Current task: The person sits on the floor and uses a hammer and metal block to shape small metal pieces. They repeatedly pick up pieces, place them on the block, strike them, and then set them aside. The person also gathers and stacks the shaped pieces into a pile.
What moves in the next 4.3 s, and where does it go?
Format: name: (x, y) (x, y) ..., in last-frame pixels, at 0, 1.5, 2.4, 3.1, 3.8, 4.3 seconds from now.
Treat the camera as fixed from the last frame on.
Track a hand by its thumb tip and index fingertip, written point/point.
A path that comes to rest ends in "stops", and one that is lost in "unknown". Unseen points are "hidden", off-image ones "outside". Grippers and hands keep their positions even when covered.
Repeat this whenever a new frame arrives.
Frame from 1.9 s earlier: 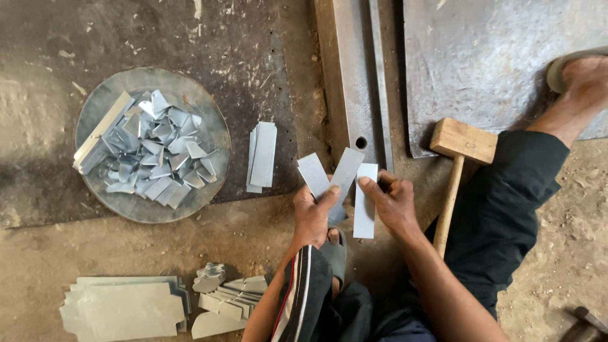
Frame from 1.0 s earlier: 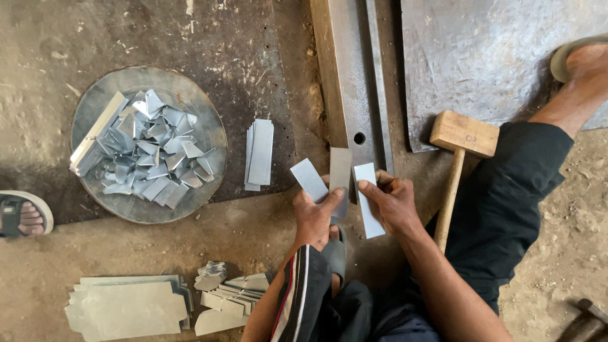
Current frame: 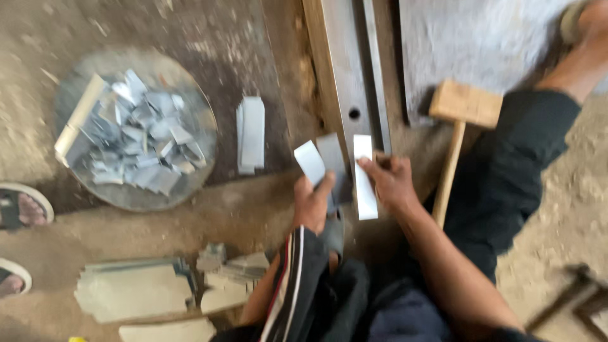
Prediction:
thin stack of metal strips: (365, 177) (361, 176) (365, 180) (335, 164) (363, 161) (357, 144)
flat rectangular metal strips: (313, 168) (322, 172) (265, 141) (236, 135) stops
left hand: (334, 176)/(334, 169) (325, 172)/(325, 176) (263, 140)/(252, 127) (341, 147)/(344, 149) (387, 164)/(378, 156) (355, 125)/(357, 132)
right hand: (362, 160)/(359, 164) (363, 165)/(356, 160) (364, 165)/(359, 167) (341, 195)/(344, 166) (339, 165)/(352, 142) (362, 172)/(360, 171)

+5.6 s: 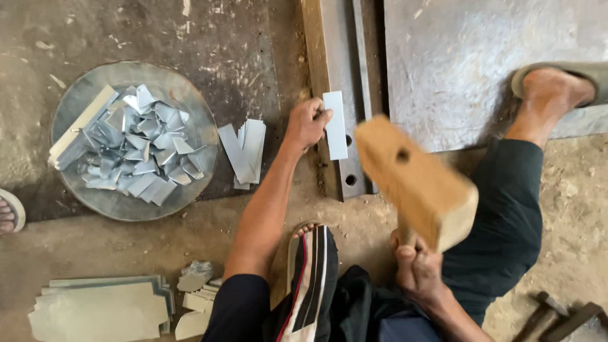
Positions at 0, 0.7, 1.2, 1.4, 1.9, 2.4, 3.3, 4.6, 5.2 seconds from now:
wooden mallet: (414, 204) (363, 161) (366, 179) (365, 172) (380, 151) (353, 108) (412, 134) (414, 146) (414, 146)
thin stack of metal strips: (335, 125) (335, 115) (336, 120) (335, 119) (336, 124) (336, 126) (338, 129) (357, 171) (333, 161)
left hand: (333, 111)/(325, 117) (336, 110)/(325, 114) (336, 108)/(325, 112) (333, 117)/(325, 118) (330, 137)/(331, 137) (331, 138)/(332, 137) (332, 146)/(331, 143) (344, 171)/(353, 171) (324, 144)/(321, 154)
right hand: (400, 233)/(393, 236) (386, 218)/(388, 227) (389, 223)/(398, 240) (387, 219)/(398, 235) (391, 202)/(392, 219) (378, 169)/(383, 181) (417, 172)/(416, 170) (367, 161)/(365, 164) (348, 152)/(350, 152)

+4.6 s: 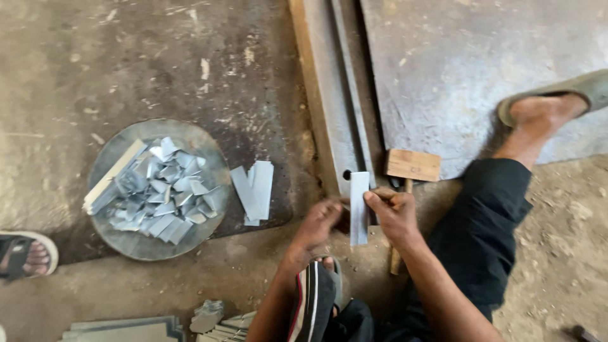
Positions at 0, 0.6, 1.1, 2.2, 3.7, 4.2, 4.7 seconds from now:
wooden mallet: (410, 181) (410, 181) (410, 178) (365, 175) (476, 185) (502, 191) (417, 189)
thin stack of metal strips: (359, 208) (336, 200) (323, 177) (329, 166) (327, 166) (326, 166) (357, 179)
left hand: (346, 209)/(355, 208) (326, 184)/(324, 193) (315, 161)/(316, 168) (320, 151)/(322, 163) (321, 154)/(321, 161) (320, 155)/(319, 163) (350, 182)/(349, 185)
right hand: (367, 198)/(365, 201) (350, 191)/(352, 190) (392, 218)/(396, 223) (384, 229)/(382, 242) (431, 232)/(412, 239) (436, 230)/(415, 242) (406, 213)/(406, 203)

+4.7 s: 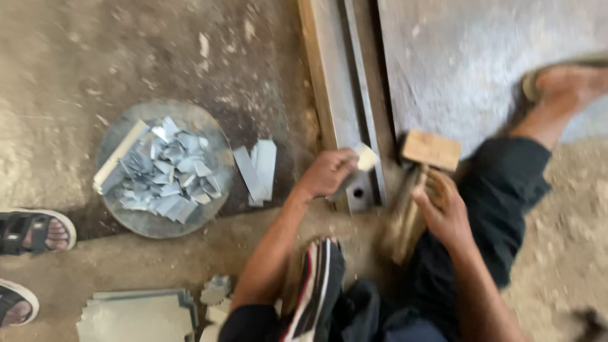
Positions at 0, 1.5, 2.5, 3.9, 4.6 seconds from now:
wooden mallet: (425, 169) (385, 151) (406, 174) (535, 141) (417, 165)
thin stack of metal strips: (362, 159) (336, 156) (337, 154) (339, 154) (380, 197)
left hand: (355, 162)/(354, 165) (327, 139)/(335, 150) (327, 139)/(333, 153) (330, 138)/(334, 148) (370, 194)/(364, 191)
right hand: (413, 194)/(414, 184) (397, 204)/(394, 223) (401, 239)/(398, 248) (470, 188)/(442, 207) (400, 192)/(389, 206)

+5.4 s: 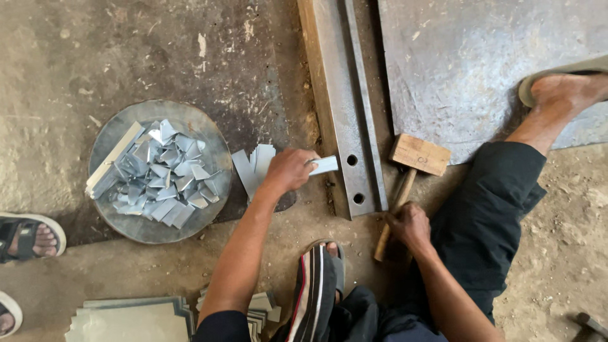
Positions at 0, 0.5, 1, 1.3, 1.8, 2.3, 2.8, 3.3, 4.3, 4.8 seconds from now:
wooden mallet: (413, 170) (387, 166) (451, 203) (417, 195) (431, 165) (405, 167) (376, 173) (372, 163) (356, 151) (403, 188)
thin stack of metal strips: (318, 166) (327, 161) (327, 162) (328, 162) (328, 159) (325, 161) (315, 163) (341, 161) (349, 157) (346, 157)
left hand: (315, 167)/(319, 164) (325, 161)/(333, 151) (323, 162)/(331, 152) (322, 162)/(332, 154) (322, 160)/(330, 151) (322, 163)/(333, 152) (301, 165)/(303, 164) (328, 157)/(334, 157) stops
right hand: (389, 214)/(402, 214) (396, 221)/(394, 233) (396, 230)/(393, 240) (391, 230)/(393, 252) (406, 211)/(396, 228) (391, 215)/(391, 234) (385, 219)/(387, 241) (387, 213)/(389, 226) (378, 207)/(385, 220) (399, 232)/(402, 250)

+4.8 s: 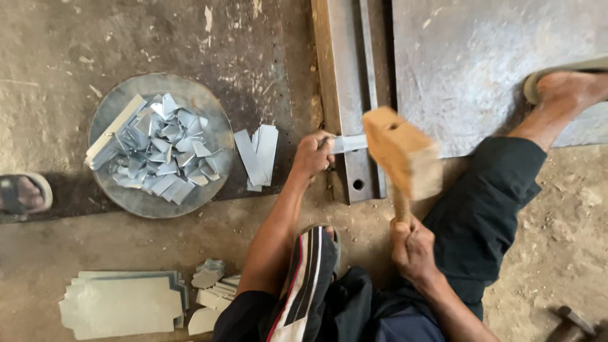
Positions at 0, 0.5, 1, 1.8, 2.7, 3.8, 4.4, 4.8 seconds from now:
wooden mallet: (402, 176) (429, 153) (426, 162) (426, 159) (392, 171) (419, 162) stops
thin stack of metal strips: (348, 143) (348, 143) (370, 168) (322, 149) (327, 147) hidden (182, 142) (184, 153)
flat rectangular metal strips: (249, 158) (249, 158) (249, 158) (249, 158) (249, 158) (249, 158) (249, 158) (251, 145)
left hand: (331, 140)/(336, 140) (329, 144)/(334, 145) (328, 173)/(352, 182) (327, 145)/(327, 141) (325, 143)/(325, 143) (200, 152)/(194, 148) (190, 154)/(169, 150) (266, 164)/(246, 146)
right hand: (395, 219)/(397, 236) (412, 199)/(399, 216) (386, 177)/(385, 176) (407, 196)/(404, 209) (384, 216)/(383, 235) (411, 193)/(402, 210) (409, 193)/(399, 208) (396, 203)/(395, 214)

